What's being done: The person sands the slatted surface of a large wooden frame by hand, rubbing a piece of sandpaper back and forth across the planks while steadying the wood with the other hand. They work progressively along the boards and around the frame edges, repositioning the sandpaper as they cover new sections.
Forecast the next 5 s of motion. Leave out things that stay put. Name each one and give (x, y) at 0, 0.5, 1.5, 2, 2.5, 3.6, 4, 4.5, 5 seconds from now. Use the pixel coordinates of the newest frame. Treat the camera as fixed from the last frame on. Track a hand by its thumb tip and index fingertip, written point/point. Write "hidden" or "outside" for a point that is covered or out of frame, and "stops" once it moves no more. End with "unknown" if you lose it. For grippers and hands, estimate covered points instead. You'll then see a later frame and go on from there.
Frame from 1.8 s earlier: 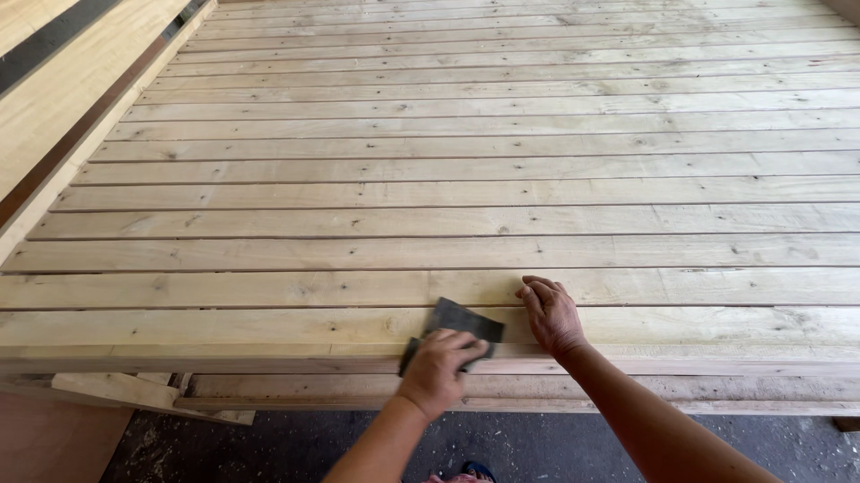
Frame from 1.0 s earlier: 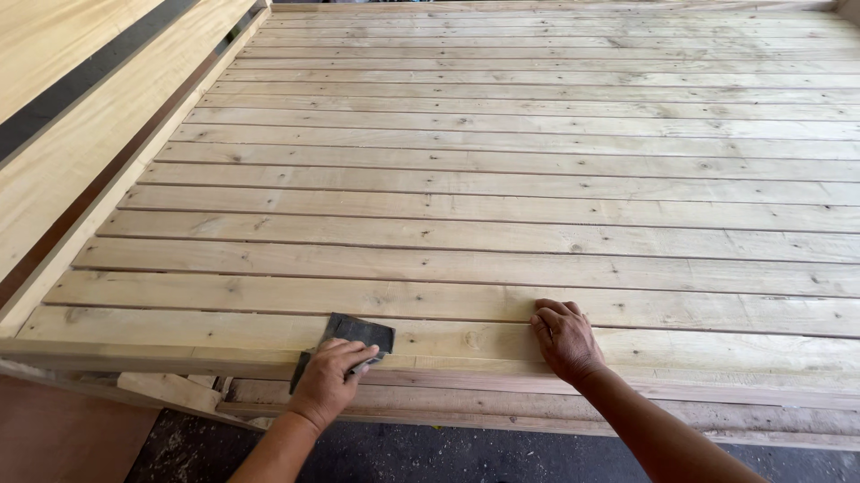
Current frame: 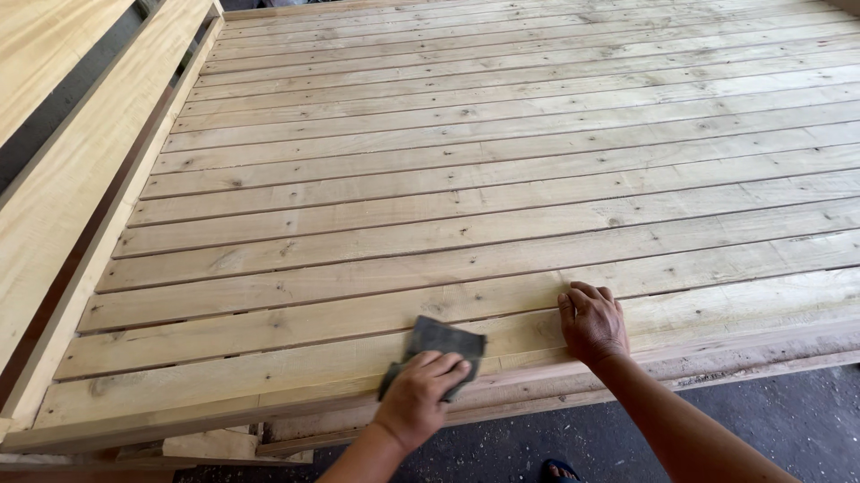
dark gray sandpaper sheet: (438, 353) (485, 344) (467, 346) (384, 355) (335, 361) (397, 353) (215, 380) (223, 374) (208, 378)
left hand: (445, 391)/(468, 364) (498, 387)/(516, 358) (487, 377)/(497, 356) (394, 389)/(409, 364) (346, 391)/(367, 372) (412, 395)/(426, 373) (246, 405)/(249, 382) (255, 399)/(259, 378) (235, 411)/(242, 390)
right hand: (562, 295)/(567, 295) (564, 293)/(568, 299) (554, 293)/(556, 298) (544, 293)/(548, 294) (509, 297)/(516, 298) (499, 296)/(505, 298) (500, 297)/(507, 297) (480, 299)/(488, 298) (432, 308)/(442, 308)

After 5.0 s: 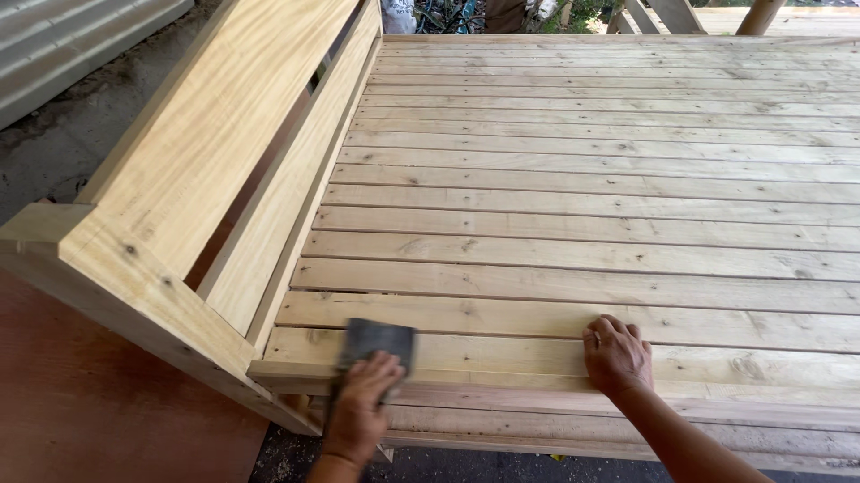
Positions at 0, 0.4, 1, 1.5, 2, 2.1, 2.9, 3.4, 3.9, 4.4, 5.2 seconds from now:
dark gray sandpaper sheet: (375, 354) (401, 359) (307, 350) (414, 355) (438, 365) (430, 362) (390, 358) (444, 364) (304, 326) (402, 338) (340, 330)
left hand: (395, 390)/(403, 372) (410, 398)/(425, 376) (333, 381)/(339, 361) (419, 393)/(433, 369) (453, 398)/(463, 369) (440, 390)/(443, 373) (405, 379)/(401, 373) (460, 374)/(457, 372) (335, 345)/(331, 343) (407, 369)/(414, 359) (353, 357)/(356, 349)
right hand: (584, 329)/(589, 331) (592, 329)/(596, 330) (595, 332)/(601, 335) (593, 331)/(599, 330) (585, 332)/(592, 335) (586, 332)/(591, 333) (589, 334)/(593, 340) (595, 336)/(601, 339) (597, 339)/(601, 344) stops

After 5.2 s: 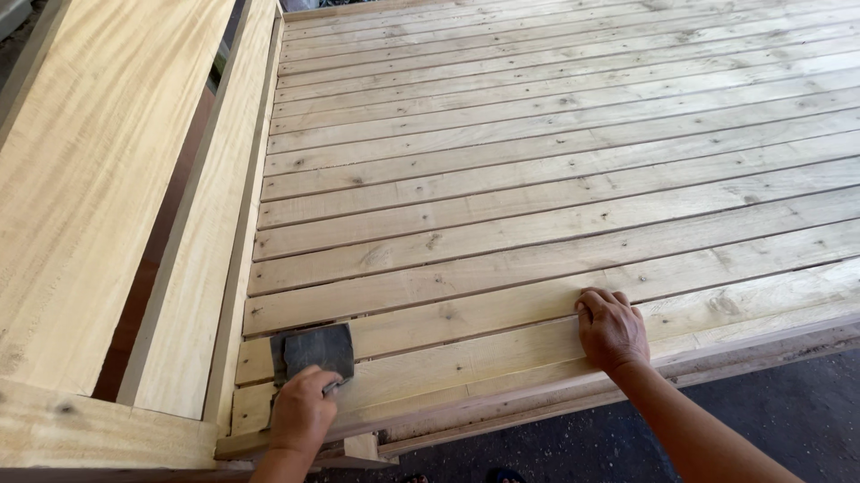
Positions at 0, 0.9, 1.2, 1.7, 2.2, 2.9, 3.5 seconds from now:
dark gray sandpaper sheet: (312, 358) (284, 346) (384, 341) (365, 343) (292, 353) (379, 338) (396, 336)
left hand: (332, 382)/(334, 373) (313, 367)/(313, 361) (391, 372)/(398, 365) (389, 366)/(395, 365) (322, 371)/(325, 365) (392, 365)/(400, 363) (411, 359)/(419, 360)

